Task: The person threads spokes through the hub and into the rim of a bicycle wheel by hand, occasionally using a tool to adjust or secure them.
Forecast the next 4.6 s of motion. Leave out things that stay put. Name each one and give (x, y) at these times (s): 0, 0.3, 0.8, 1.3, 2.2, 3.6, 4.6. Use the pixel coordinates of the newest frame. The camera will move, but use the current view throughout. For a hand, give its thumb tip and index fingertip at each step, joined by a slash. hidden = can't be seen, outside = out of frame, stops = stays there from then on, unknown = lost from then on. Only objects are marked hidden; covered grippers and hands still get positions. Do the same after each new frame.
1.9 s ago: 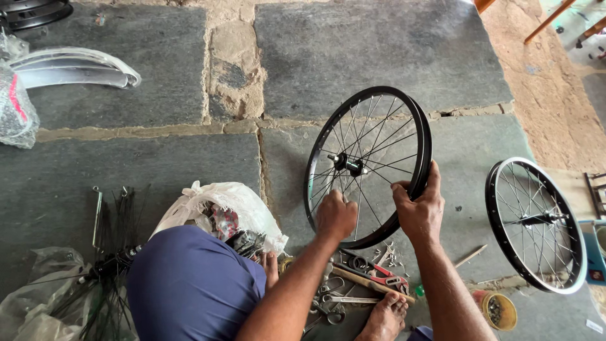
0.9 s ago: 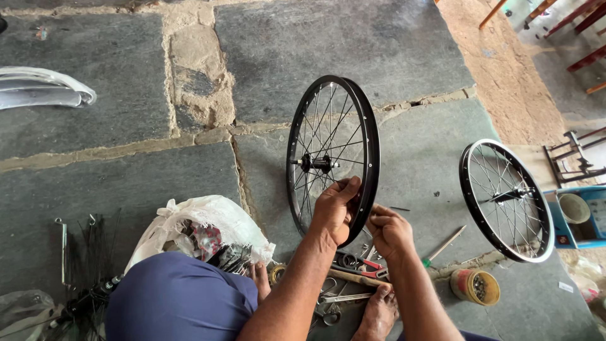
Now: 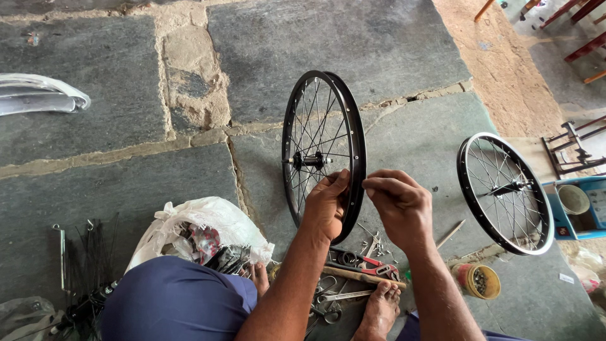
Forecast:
right hand: (371, 189)/(367, 182) (359, 185)/(363, 178) (358, 186)/(364, 183) (361, 189)/(359, 181) (369, 188)/(372, 175) (359, 265)/(359, 262) (370, 247)/(369, 248)

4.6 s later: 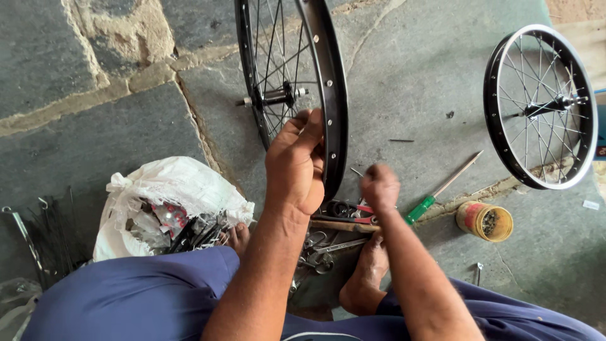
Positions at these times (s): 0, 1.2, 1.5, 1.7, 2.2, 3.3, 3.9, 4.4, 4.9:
black spoked bicycle wheel: (292, 87) (285, 80) (284, 83) (282, 87) (285, 91) (324, 78) (310, 99) (314, 107) (316, 105)
thin metal spoke nipple tool: hidden hidden hidden hidden hidden hidden (394, 156) (386, 147) (387, 146)
left hand: (314, 113)/(318, 112) (307, 107)/(310, 103) (307, 108)/(309, 102) (309, 109)/(309, 107) (306, 109)/(314, 108) (359, 137)/(354, 131) (357, 122)/(354, 116) stops
right hand: (370, 172)/(369, 173) (388, 194)/(389, 190) (398, 189)/(397, 189) (420, 185)/(416, 183) (399, 199)/(403, 199) (393, 88)/(393, 78) (423, 143)/(422, 129) (375, 147)/(377, 136) (377, 144)/(381, 135)

